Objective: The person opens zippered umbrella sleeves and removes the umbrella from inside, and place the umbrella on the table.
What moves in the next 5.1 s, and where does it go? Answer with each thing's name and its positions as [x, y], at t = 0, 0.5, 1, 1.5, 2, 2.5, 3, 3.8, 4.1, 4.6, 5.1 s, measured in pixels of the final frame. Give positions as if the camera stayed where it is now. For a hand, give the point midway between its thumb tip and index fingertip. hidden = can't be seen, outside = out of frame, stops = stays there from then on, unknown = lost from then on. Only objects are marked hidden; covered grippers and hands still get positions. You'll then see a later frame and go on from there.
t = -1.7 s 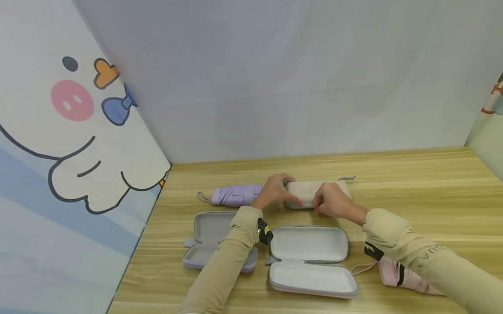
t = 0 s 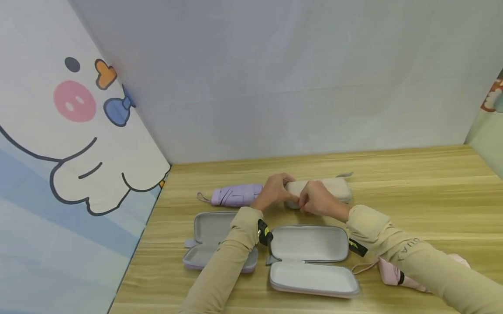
beige zippered umbrella case: [317, 192] [316, 190] [315, 188] [311, 186] [309, 185] [306, 185] [303, 185] stops
right hand: [296, 206] [295, 207] [297, 209] [300, 211] [302, 212] [302, 211] [300, 212] [303, 210] [306, 211] stops

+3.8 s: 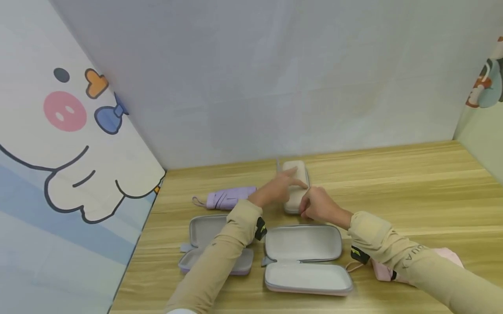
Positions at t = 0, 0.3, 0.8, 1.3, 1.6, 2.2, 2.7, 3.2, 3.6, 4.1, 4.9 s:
left hand: [288, 188] [290, 189] [289, 188] [289, 189] [291, 190] [295, 191] [296, 191] [298, 191] [299, 190] [298, 188] [276, 181]
right hand: [297, 210] [299, 211] [302, 211] [303, 210] [304, 211] [302, 212] [303, 211] [305, 211] [305, 210] [306, 208] [310, 206]

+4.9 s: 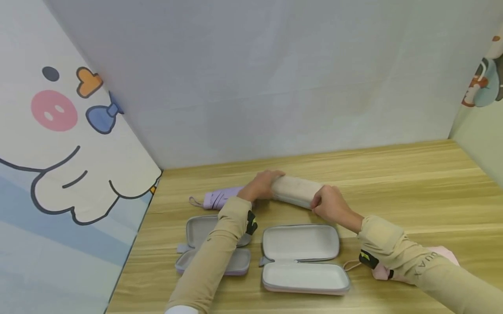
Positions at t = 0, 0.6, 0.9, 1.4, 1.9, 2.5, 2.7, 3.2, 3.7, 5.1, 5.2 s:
left hand: [273, 181] [270, 189] [271, 190] [269, 190] [269, 190] [269, 189] [269, 190] [269, 190] [269, 191] [271, 184] [271, 183]
right hand: [307, 206] [310, 203] [310, 203] [308, 202] [303, 201] [298, 200] [297, 200] [298, 200] [297, 200] [284, 196] [284, 195]

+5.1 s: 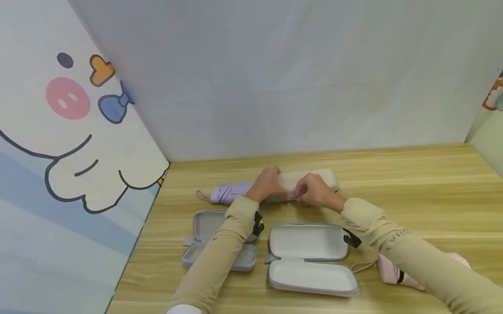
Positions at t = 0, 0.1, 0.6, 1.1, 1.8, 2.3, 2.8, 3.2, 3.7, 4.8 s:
beige zippered umbrella case: [304, 186] [304, 185] [301, 185] [306, 192] [310, 199] stops
cream folded umbrella: hidden hidden hidden [310, 179] [307, 186] [303, 188] [303, 187] [303, 187] [303, 186] [324, 187]
left hand: [279, 184] [279, 182] [281, 173] [281, 182] [281, 192] [283, 204] [283, 211] [282, 211] [280, 212] [281, 207]
right hand: [292, 197] [292, 196] [297, 178] [312, 169] [315, 182] [313, 184] [310, 184] [309, 185] [308, 184] [333, 183]

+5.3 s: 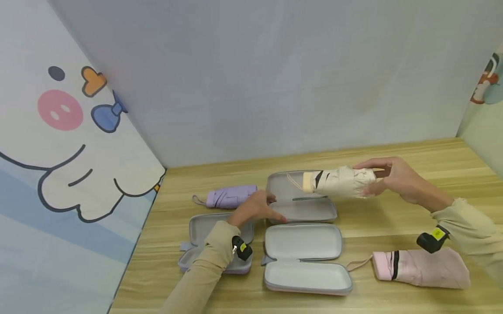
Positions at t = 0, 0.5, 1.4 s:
cream folded umbrella: [340, 182] [360, 191] [381, 200]
right hand: [348, 180] [367, 187] [386, 194]

